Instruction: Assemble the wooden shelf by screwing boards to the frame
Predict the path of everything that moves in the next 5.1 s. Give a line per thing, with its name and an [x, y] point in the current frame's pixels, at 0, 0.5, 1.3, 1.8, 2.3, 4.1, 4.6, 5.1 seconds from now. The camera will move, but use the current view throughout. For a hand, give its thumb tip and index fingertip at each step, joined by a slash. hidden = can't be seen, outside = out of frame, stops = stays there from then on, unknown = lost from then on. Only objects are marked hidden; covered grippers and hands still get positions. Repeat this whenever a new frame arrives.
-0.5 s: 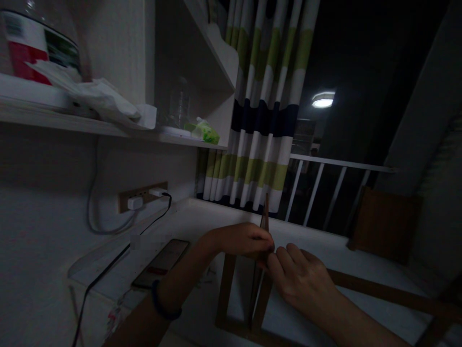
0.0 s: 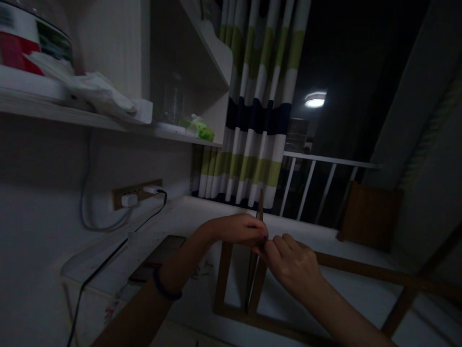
wooden ladder-shaped shelf frame: [346, 265] [346, 265] [346, 265] [346, 265] [346, 265] [346, 265] [346, 265] [302, 248]
thin wooden shelf board: [258, 220] [258, 217] [258, 215] [258, 209] [257, 210] [256, 225] [256, 225] [257, 238]
left hand: [269, 236]/[263, 246] [264, 237]/[259, 245] [270, 237]/[263, 243] [278, 239]/[264, 244] [272, 238]/[273, 242] [192, 285]/[194, 283] [188, 285]/[190, 286] [197, 317]/[201, 320]
right hand: [260, 247]/[270, 256] [264, 248]/[267, 249] [265, 248]/[264, 248] [259, 251]/[258, 254] [258, 255]/[261, 255] unknown

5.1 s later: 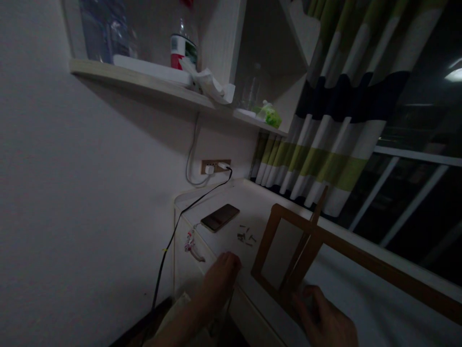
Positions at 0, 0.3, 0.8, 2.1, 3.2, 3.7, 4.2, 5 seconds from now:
wooden ladder-shaped shelf frame: [375, 264] [373, 263] [370, 262] [374, 264] [384, 268] [383, 268] [385, 270] [388, 271]
left hand: [237, 265]/[239, 270] [265, 310]/[265, 309] [275, 315]/[275, 316] [271, 310]/[275, 312] [274, 305]/[275, 298] [272, 302]/[274, 301] [272, 302]/[277, 295] [274, 304]/[282, 290]
right hand: [298, 301]/[304, 300] [285, 280]/[300, 280] [288, 289]/[283, 274] [288, 287]/[292, 275] [286, 284]/[287, 284] stops

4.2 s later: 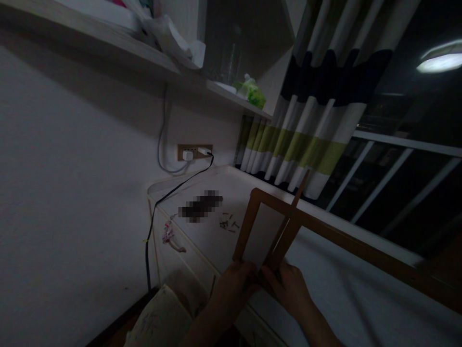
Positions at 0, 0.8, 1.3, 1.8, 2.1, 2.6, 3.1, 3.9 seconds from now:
right hand: [265, 267]/[266, 268] [265, 267]/[266, 270] [264, 268]/[267, 269] [264, 267]/[265, 269] [264, 267]/[266, 271] [265, 266]/[265, 267] [264, 266]/[265, 266] [262, 271]/[269, 277]

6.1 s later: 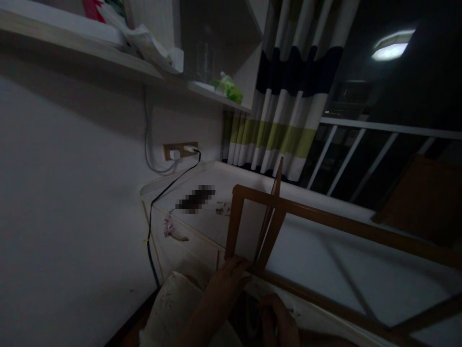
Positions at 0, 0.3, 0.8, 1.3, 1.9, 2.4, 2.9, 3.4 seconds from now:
wooden ladder-shaped shelf frame: [338, 223] [346, 223] [349, 225] stops
metal hex key: hidden [273, 288] [256, 289] [254, 287] [251, 283] stops
left hand: [245, 279]/[252, 265] [247, 277]/[252, 262] [247, 277]/[254, 264] [248, 277]/[254, 263] [241, 276]/[247, 263] [243, 278]/[250, 281] [249, 275]/[254, 278] [248, 274]/[254, 278]
right hand: [268, 306]/[261, 309] [274, 295]/[268, 291] [260, 301]/[252, 297] [260, 300]/[252, 299] [257, 301]/[249, 297] [255, 298]/[247, 288] stops

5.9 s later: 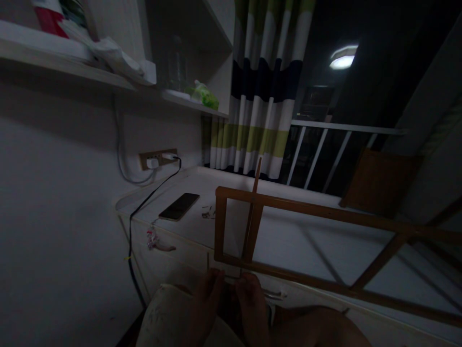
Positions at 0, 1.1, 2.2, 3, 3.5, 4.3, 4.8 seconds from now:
left hand: [227, 275]/[224, 283] [235, 278]/[238, 281] [237, 276]/[241, 282] [236, 280]/[240, 280] [231, 284]/[239, 280] [232, 287]/[234, 279] [231, 278]/[228, 272]

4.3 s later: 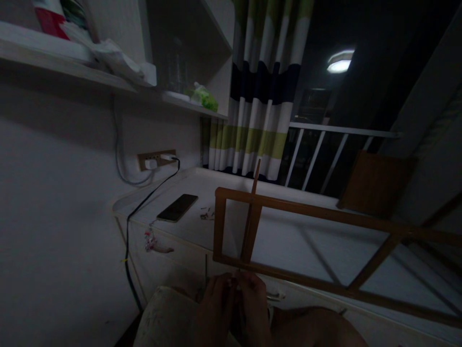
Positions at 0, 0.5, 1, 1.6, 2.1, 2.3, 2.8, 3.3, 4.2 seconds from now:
metal hex key: [237, 278] [236, 280] [239, 275] [246, 273] [246, 275] [243, 277] [239, 273] stops
left hand: [231, 288]/[233, 281] [230, 279]/[226, 273] [234, 281]/[236, 273] [234, 288]/[245, 272] [235, 289]/[247, 276] [235, 285]/[235, 273] [238, 280]/[241, 280] [238, 279]/[239, 279] [226, 288]/[227, 287]
right hand: [238, 274]/[236, 279] [239, 274]/[236, 278] [248, 279]/[241, 280] [258, 296]/[253, 279] [260, 292]/[253, 283] [259, 290]/[255, 287] [251, 293]/[247, 289] [239, 289]/[230, 290] [231, 281]/[225, 287]

